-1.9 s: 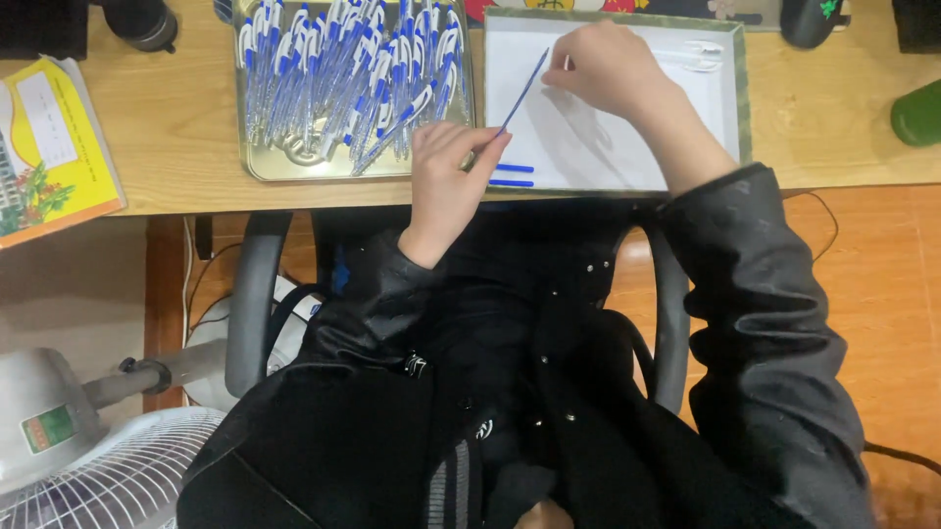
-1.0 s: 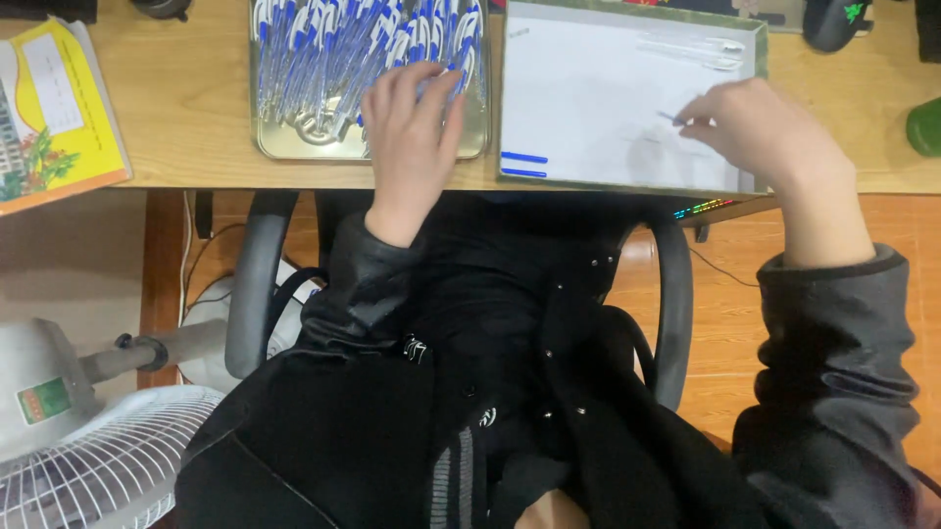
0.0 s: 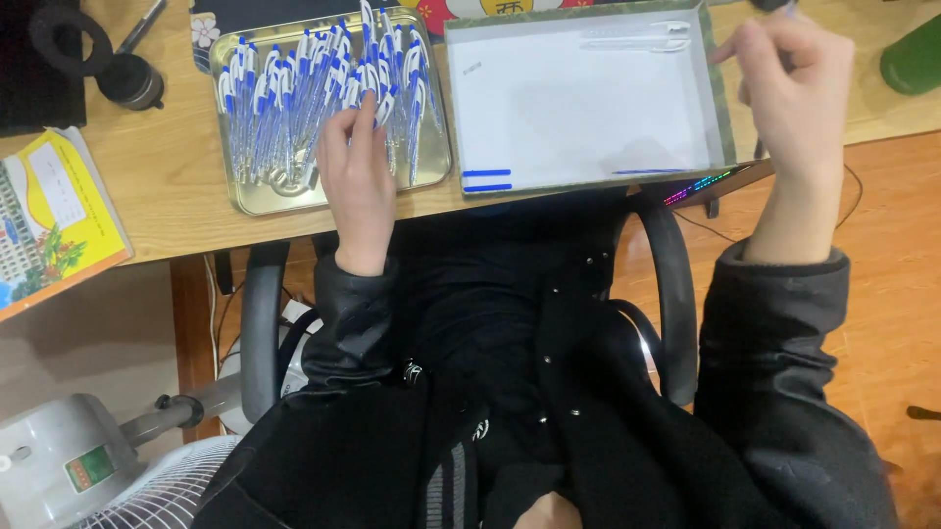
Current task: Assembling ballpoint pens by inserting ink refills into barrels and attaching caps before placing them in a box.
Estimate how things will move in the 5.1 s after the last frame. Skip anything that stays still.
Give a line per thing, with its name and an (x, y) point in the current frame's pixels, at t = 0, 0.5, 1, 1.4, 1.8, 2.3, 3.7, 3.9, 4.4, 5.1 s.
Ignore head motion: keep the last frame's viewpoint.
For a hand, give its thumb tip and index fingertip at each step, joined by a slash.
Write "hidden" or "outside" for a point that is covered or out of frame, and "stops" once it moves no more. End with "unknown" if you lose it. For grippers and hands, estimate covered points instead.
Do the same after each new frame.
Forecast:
blue and white ballpoint pen: (760, 144) (656, 133) (674, 82) (694, 69) (847, 158) (730, 197) (680, 195) (721, 168) (511, 168) (559, 194)
clear pen barrel with white clip: (373, 106) (411, 147) (412, 152) (443, 156) (517, 77) (613, 136) (535, 159) (498, 169) (395, 163) (484, 142)
blue pen plunger cap: (369, 81) (424, 127) (423, 140) (394, 126) (427, 63) (583, 132) (613, 139) (640, 95) (488, 129) (485, 180)
left hand: (377, 129)/(367, 95) (415, 155)/(412, 127) (420, 159)/(418, 129) (421, 143)/(411, 120) (476, 84)/(459, 56) (607, 146)/(610, 119) (580, 158)/(597, 134) (522, 149)/(530, 124) (406, 139)/(406, 118) (419, 127)/(422, 105)
right hand: (742, 35)/(716, 66) (684, 114)/(698, 27) (700, 75)/(753, 2) (721, 84)/outside (819, 124)/(810, 48) (646, 142)/(648, 138) (642, 120)/(622, 130) (671, 84)/(650, 84) (488, 138)/(483, 123) (484, 173)/(472, 134)

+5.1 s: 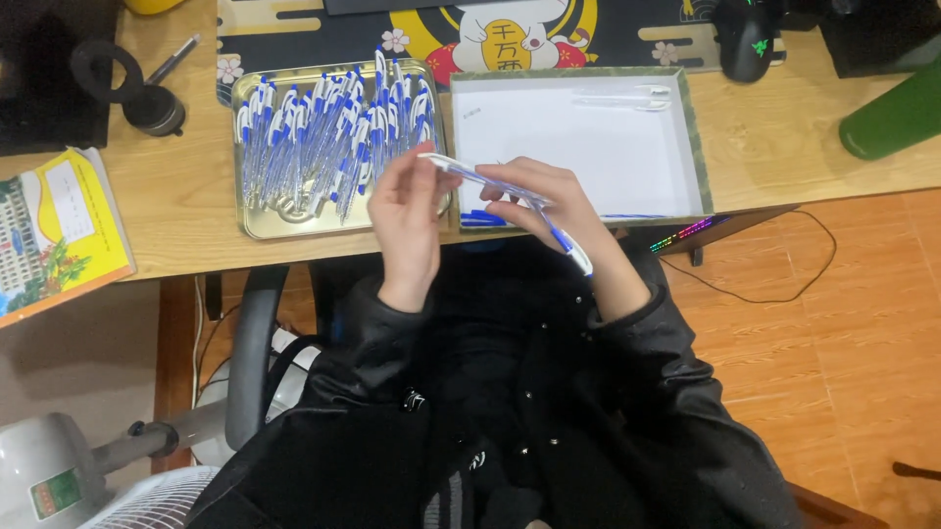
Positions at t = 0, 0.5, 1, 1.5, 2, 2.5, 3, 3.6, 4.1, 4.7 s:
blue and white ballpoint pen: (553, 229) (595, 180) (705, 83) (655, 92) (580, 90) (503, 97) (618, 177) (677, 209) (635, 197) (635, 204)
clear pen barrel with white clip: (485, 179) (552, 106) (647, 72) (636, 83) (628, 91) (622, 98) stops
blue ink refill: hidden (518, 182) (530, 143) (497, 124) (481, 133) (454, 126) (559, 126) (631, 203) hidden hidden
left hand: (427, 163)/(431, 143) (510, 195)/(522, 183) (510, 199)/(523, 187) (485, 185)/(496, 174) (476, 199)/(487, 186) (466, 187)/(478, 176) (514, 215)/(517, 207) (522, 222)/(525, 211) (407, 178)/(408, 164) (406, 173)/(401, 156)
right hand: (485, 207)/(475, 171) (540, 120)/(525, 111) (622, 32)/(635, 40) (611, 49)/(624, 70) (529, 77)/(521, 93) (469, 77)/(478, 100) (569, 137)/(560, 126) (638, 191)/(631, 179) (574, 166)/(556, 157) (575, 171)/(560, 160)

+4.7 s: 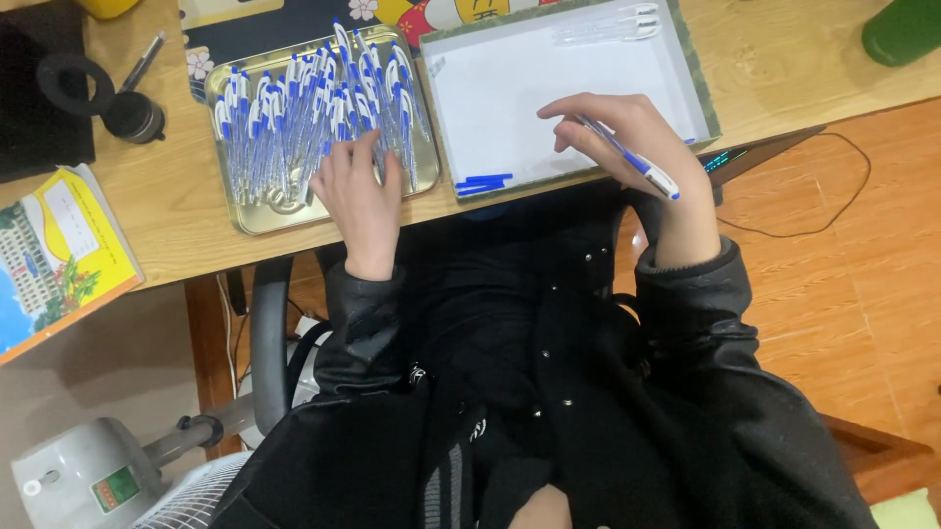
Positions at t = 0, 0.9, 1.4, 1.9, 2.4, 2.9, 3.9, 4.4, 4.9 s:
blue and white ballpoint pen: (626, 154) (624, 157) (623, 158) (630, 157) (628, 157) (626, 159) (614, 194) (620, 212) (574, 213)
clear pen barrel with white clip: hidden hidden hidden hidden hidden hidden (516, 178) (476, 181) (479, 184)
blue pen plunger cap: hidden hidden hidden hidden hidden hidden (498, 194) (471, 159) (447, 188)
left hand: (388, 151)/(381, 134) (387, 152)/(381, 136) (388, 152)/(381, 137) (388, 147)/(380, 136) (391, 145)/(381, 136) (388, 145)/(381, 135) (500, 206)/(505, 178) (481, 193)/(482, 164) (487, 194)/(477, 164)
right hand: (558, 127)/(542, 116) (558, 131)/(540, 121) (556, 133)/(540, 121) (566, 127)/(546, 117) (565, 129)/(545, 117) (565, 132)/(544, 119) (533, 159)/(524, 160) (547, 159)/(501, 159) (492, 195)/(494, 184)

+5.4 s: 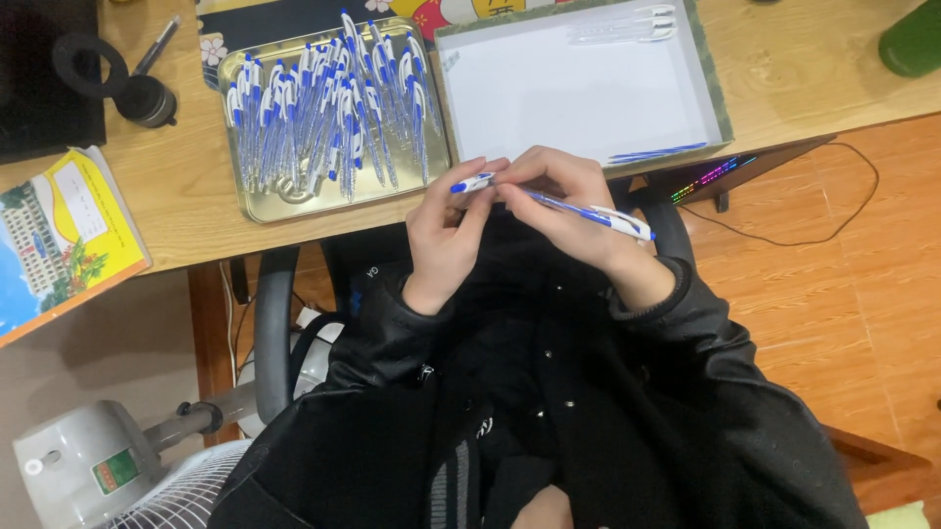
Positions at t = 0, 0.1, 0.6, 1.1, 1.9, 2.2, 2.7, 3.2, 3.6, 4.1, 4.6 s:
blue and white ballpoint pen: (579, 210) (578, 213) (581, 199) (591, 186) (579, 199) (579, 193) (625, 179) (614, 209) (596, 200) (587, 196) (590, 196)
clear pen barrel with white clip: (485, 181) (484, 181) (488, 186) (495, 186) (490, 195) (478, 183) (502, 162) (502, 166) (510, 172) (516, 187) (518, 191)
blue pen plunger cap: (457, 188) (455, 187) (464, 194) (471, 194) (470, 202) (458, 193) (435, 159) (437, 163) (438, 158) (536, 177) (531, 174)
left hand: (494, 192)/(483, 156) (492, 192)/(479, 157) (493, 190)/(491, 168) (501, 187)/(500, 166) (501, 195)/(500, 175) (485, 186)/(482, 166) (467, 167)/(466, 145) (469, 172)/(464, 140) (476, 170)/(454, 145) (535, 183)/(526, 177) (534, 185)/(530, 174)
right hand: (498, 189)/(498, 183) (499, 192)/(495, 185) (503, 185)/(502, 186) (510, 172)/(510, 188) (499, 183)/(498, 188) (501, 180)/(494, 174) (575, 168)/(524, 198) (551, 175)/(525, 171) (559, 163)/(533, 145) (530, 185)/(534, 165) (531, 178)/(530, 170)

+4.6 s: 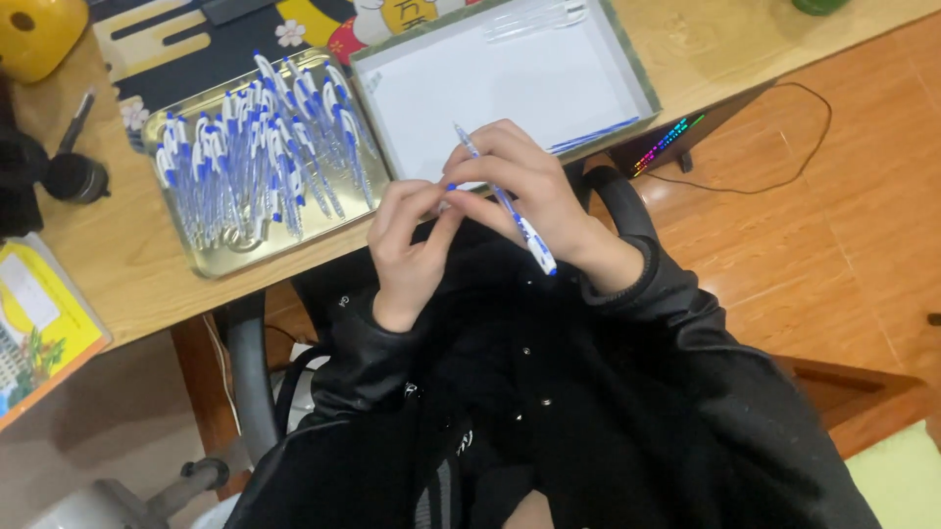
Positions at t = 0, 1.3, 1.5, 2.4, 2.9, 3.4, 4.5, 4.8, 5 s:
blue and white ballpoint pen: (506, 201) (465, 168) (469, 162) (516, 84) (546, 34) (501, 45) (602, 115) (564, 67) (557, 76)
clear pen barrel with white clip: (440, 207) (351, 171) (411, 141) hidden hidden hidden (520, 63) stops
blue pen plunger cap: (450, 188) (428, 200) stops
blue ink refill: hidden hidden hidden (463, 136) (422, 128) (388, 124) (578, 134) stops
left hand: (459, 196)/(451, 187) (269, 198)/(276, 174) (346, 188)/(344, 159) (440, 197)/(446, 178) (411, 194)/(418, 174) (386, 193)/(392, 171) (377, 191)/(392, 178) (353, 189)/(364, 176) (318, 187)/(322, 172)
right hand: (445, 195)/(443, 186) (406, 173)/(404, 175) (404, 164)/(393, 166) unknown

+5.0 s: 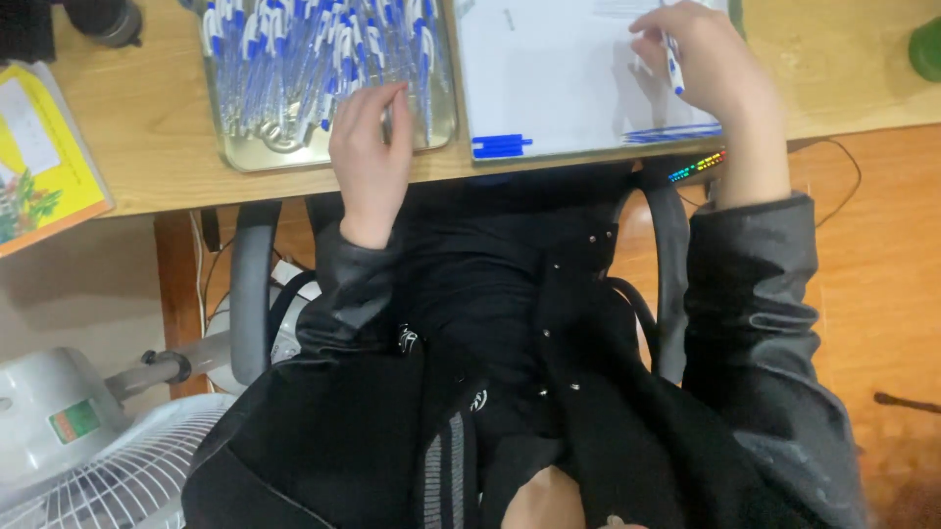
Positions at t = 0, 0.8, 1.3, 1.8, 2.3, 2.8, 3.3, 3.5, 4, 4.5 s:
blue and white ballpoint pen: (672, 59) (622, 81) (543, 72) stops
left hand: (400, 102)/(407, 87) (405, 94)/(408, 93) (411, 90)/(413, 97) stops
right hand: (643, 40)/(638, 34) (595, 68)/(598, 59) outside outside outside outside outside outside outside outside

